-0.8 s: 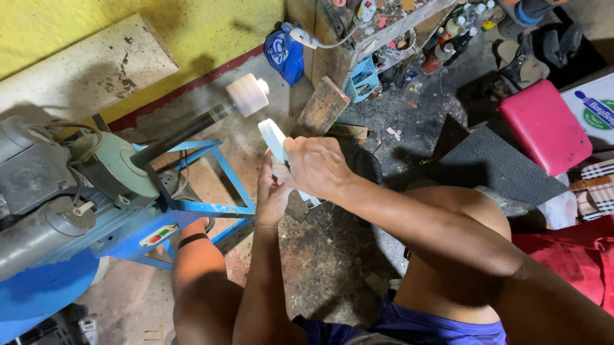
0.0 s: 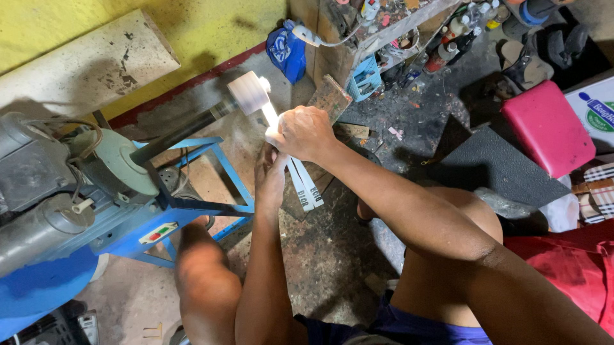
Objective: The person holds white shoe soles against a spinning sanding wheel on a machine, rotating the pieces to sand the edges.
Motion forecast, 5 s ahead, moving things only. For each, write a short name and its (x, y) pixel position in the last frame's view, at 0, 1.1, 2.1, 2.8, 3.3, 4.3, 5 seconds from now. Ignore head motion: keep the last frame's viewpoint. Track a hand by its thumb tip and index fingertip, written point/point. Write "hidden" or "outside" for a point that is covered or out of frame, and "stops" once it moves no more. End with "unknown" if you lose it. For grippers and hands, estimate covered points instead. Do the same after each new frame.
white shoe soles: (289, 157) (289, 158) (295, 174) (306, 146) (298, 167) (270, 154) (284, 172)
left hand: (287, 149)/(280, 132) (291, 153)/(282, 135) (288, 169)/(288, 155) (308, 168)/(283, 169) (296, 176)/(279, 173) (283, 179)/(269, 162) (256, 155)/(251, 134)
right hand: (272, 132)/(289, 138) (273, 139)/(293, 144) (291, 152)/(297, 148) (333, 139)/(309, 114) (360, 160)/(318, 123) (279, 164)/(283, 139) (297, 158)/(291, 134)

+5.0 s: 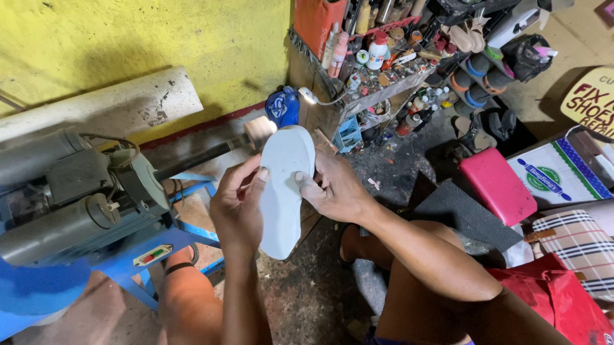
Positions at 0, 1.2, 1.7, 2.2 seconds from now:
white shoe soles: (284, 190) (296, 200) (287, 188) (285, 184)
left hand: (263, 174)/(259, 159) (273, 184)/(287, 180) (275, 176)/(284, 171) (271, 170)/(278, 164)
right hand: (297, 176)/(292, 159) (278, 187)/(292, 186) (268, 175)/(285, 173) (266, 171)/(285, 170)

